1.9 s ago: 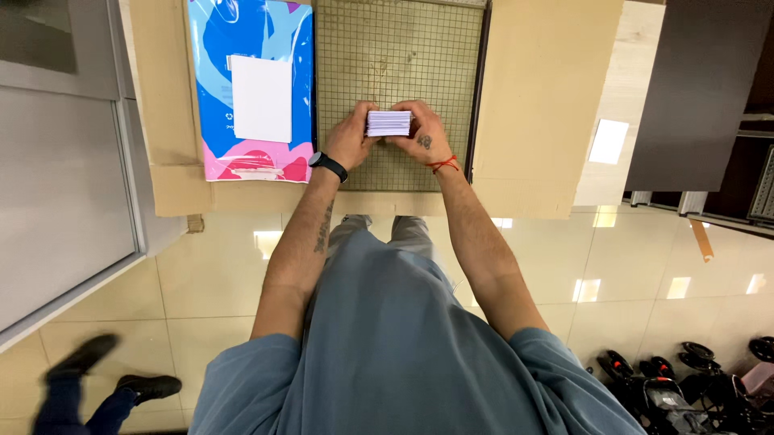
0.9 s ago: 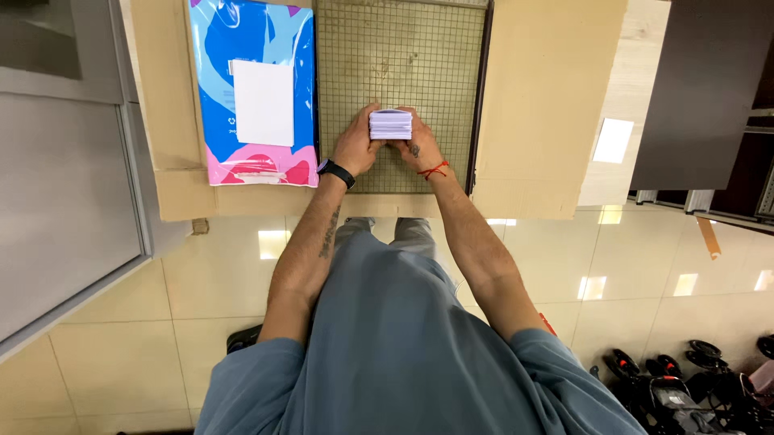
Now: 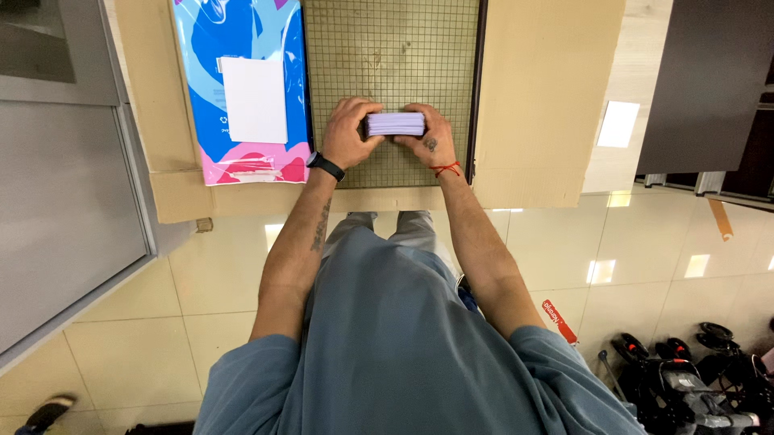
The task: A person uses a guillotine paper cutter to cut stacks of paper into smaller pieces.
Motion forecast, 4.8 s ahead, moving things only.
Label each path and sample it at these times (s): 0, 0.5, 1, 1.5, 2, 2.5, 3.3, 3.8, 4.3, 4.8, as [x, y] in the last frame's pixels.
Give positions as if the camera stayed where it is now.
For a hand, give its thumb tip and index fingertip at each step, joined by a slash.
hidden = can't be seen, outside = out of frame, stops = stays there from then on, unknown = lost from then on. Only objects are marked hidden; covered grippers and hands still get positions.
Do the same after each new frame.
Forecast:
thick stack of small white paper slips: [394, 123] [394, 123] [392, 120] [391, 121] [390, 122] [389, 121] [466, 91] [585, 122] [564, 124] [562, 124]
left hand: [382, 136]/[383, 106] [379, 132]/[377, 110] [373, 133]/[374, 106] [369, 111]/[377, 102] [368, 108]/[376, 106] [382, 137]/[378, 103] [393, 83]/[420, 74] [392, 181]/[389, 165] [376, 277]/[366, 257] [384, 248]/[377, 231]
right hand: [394, 137]/[403, 106] [408, 122]/[409, 101] [417, 109]/[408, 97] [417, 111]/[404, 104] [414, 104]/[400, 104] [415, 102]/[399, 110] [478, 117]/[478, 123] [589, 137]/[582, 146] [572, 135]/[568, 151] [567, 157]/[554, 163]

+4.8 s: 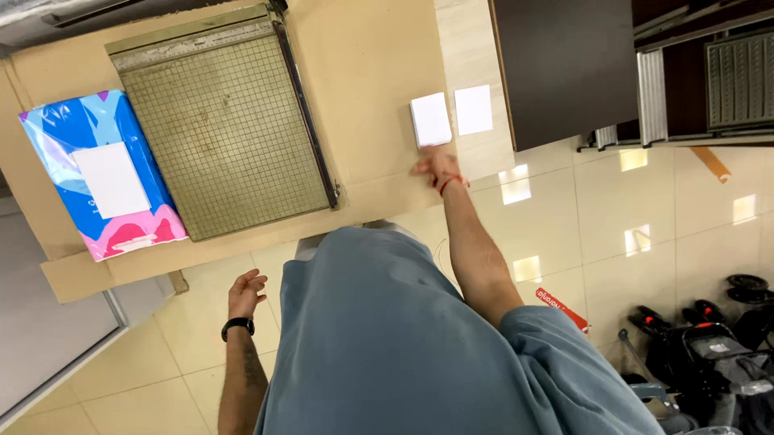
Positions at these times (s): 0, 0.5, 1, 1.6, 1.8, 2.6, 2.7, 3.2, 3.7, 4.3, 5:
thin batch of white paper sheets: [111, 180] [111, 180] [111, 180] [101, 175] [99, 172] [97, 169] [95, 169] [92, 169] [89, 168] [89, 174] [103, 192]
left hand: [264, 280]/[259, 264] [275, 225]/[283, 224] [149, 248]/[155, 269] [98, 238]/[83, 228] [106, 234]/[92, 223] [116, 231]/[90, 214] [117, 231]/[93, 215] [99, 204]/[104, 199] [94, 204]/[97, 199] [83, 212]/[70, 212] [70, 207]/[77, 199]
right hand: [423, 148]/[418, 157] [292, 246]/[300, 255] [165, 238]/[174, 241] [115, 216]/[99, 194] [113, 212]/[98, 192] [109, 212]/[87, 184] [107, 213]/[86, 184] [97, 210]/[81, 181] [96, 206]/[83, 180] [102, 204]/[90, 179] [111, 180]/[92, 139]

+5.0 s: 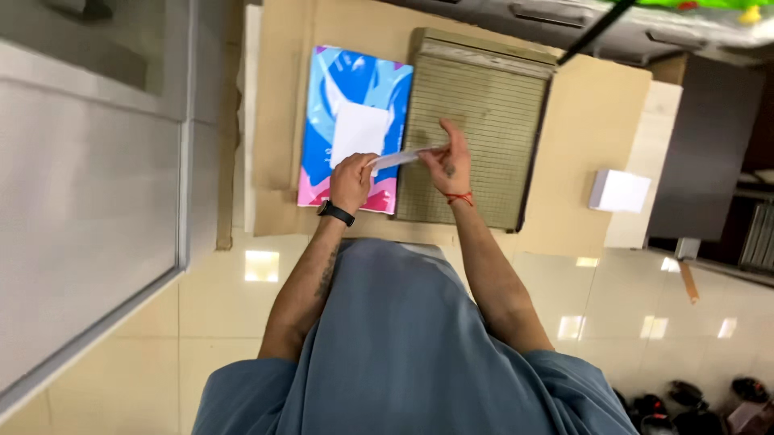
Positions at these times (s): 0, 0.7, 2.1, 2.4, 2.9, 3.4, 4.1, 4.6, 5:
thin batch of white paper sheets: [399, 157] [459, 166] [534, 142] [561, 112] [567, 103] stops
left hand: [370, 160]/[379, 155] [430, 160]/[437, 155] [509, 147]/[495, 154] [534, 120]/[532, 98] [539, 121]/[539, 93] [543, 121]/[540, 93] [542, 122]/[539, 93] [543, 125]/[538, 95] [539, 125]/[545, 96]
right hand: [421, 152]/[441, 115] [470, 171]/[471, 162] [529, 152]/[530, 153] [552, 127]/[554, 130] [554, 123]/[556, 137] [556, 124]/[556, 137] [557, 123]/[557, 136] [557, 124]/[557, 141] [570, 135]/[578, 139]

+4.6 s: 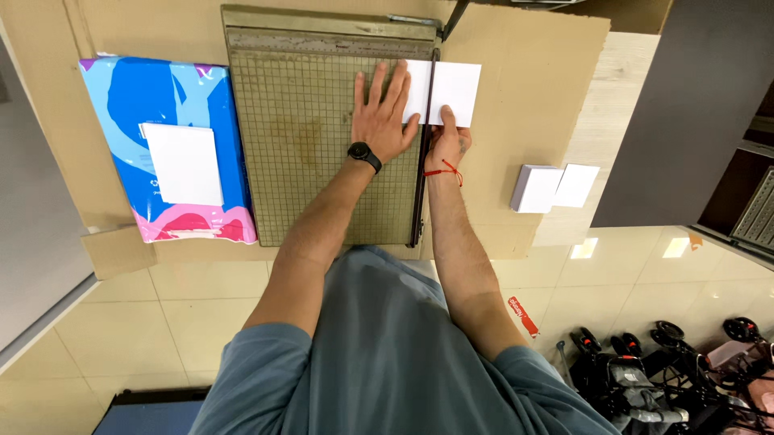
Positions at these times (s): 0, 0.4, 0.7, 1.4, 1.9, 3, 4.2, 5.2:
thin batch of white paper sheets: [438, 93] [436, 91] [438, 77] [437, 76] [435, 84] [437, 90] [430, 89] [442, 91]
black guillotine cutter blade arm: [455, 18] [455, 18] [455, 18] outside [424, 181] [421, 168] outside outside
left hand: [420, 113]/[408, 71] [418, 110]/[419, 72] [418, 100]/[421, 58] [420, 92]/[427, 51] [418, 104]/[423, 64] [418, 106]/[424, 70] [385, 94]/[395, 57] [437, 103]/[458, 64]
right hand: [447, 105]/[450, 127] [469, 117]/[486, 117] [550, 15]/outside unknown

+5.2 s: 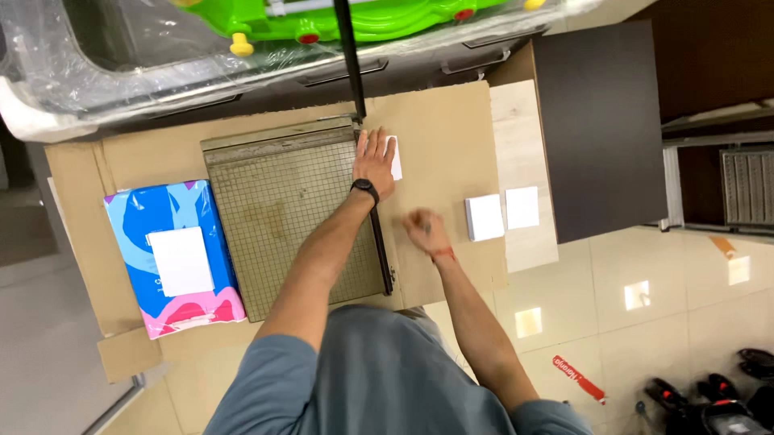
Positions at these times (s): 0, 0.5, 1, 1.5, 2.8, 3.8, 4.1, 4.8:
thin batch of white paper sheets: [388, 158] [443, 260] [449, 300] [312, 269] [501, 206] [503, 208] [497, 205] [497, 205]
left hand: [387, 168]/[394, 137] [438, 281]/[447, 249] [434, 294]/[437, 287] [293, 277]/[300, 268] [332, 290]/[331, 286] [344, 290]/[337, 288] [345, 290]/[338, 288] [335, 319]/[337, 306]
right hand: [405, 216]/[408, 221] [447, 291]/[446, 292] [456, 304]/[459, 303] [322, 272]/[314, 268] [503, 221]/[505, 228] [508, 225]/[504, 232] [509, 233]/[505, 240] [304, 308]/[321, 323]

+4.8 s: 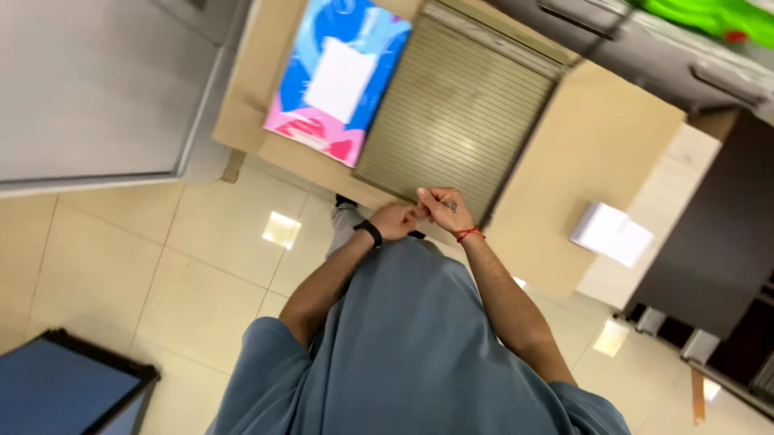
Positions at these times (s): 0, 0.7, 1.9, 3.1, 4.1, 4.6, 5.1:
thin batch of white paper sheets: [340, 80] [352, 85] [353, 77] [350, 81] [393, 127] [414, 146] [428, 159]
left hand: [417, 221]/[419, 214] [313, 154]/[317, 150] [324, 127]/[317, 107] [329, 114]/[330, 109] [364, 107]/[376, 106] [394, 125]/[399, 126] [406, 145]/[399, 158]
right hand: [417, 188]/[421, 211] [334, 124]/[337, 96] [332, 115]/[340, 85] [338, 114]/[344, 80] [422, 139]/[425, 130] [432, 160]/[435, 155] [442, 176]/[444, 174]

